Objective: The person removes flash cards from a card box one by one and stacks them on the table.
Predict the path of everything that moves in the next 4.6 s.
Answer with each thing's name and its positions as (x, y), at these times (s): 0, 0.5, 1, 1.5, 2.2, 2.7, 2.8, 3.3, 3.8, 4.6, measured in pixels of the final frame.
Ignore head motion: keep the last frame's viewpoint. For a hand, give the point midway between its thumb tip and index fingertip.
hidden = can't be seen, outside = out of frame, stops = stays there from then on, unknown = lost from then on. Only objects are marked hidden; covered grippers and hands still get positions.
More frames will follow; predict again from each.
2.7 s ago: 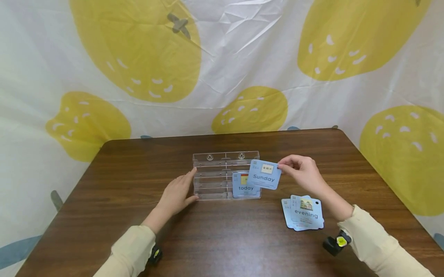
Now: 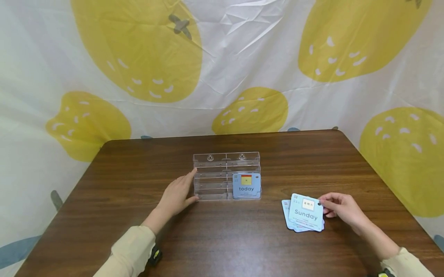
right hand: (316, 197) (315, 200) (316, 200) (317, 196) (303, 184) (289, 180) (287, 180) (273, 180) (263, 179) (259, 176)

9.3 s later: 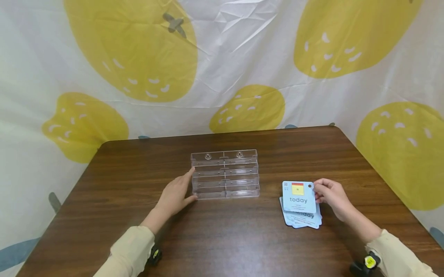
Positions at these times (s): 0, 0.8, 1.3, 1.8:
blue "today" flash card: (299, 197) (301, 204) (300, 207) (302, 208)
right hand: (309, 184) (310, 191) (309, 195) (310, 195)

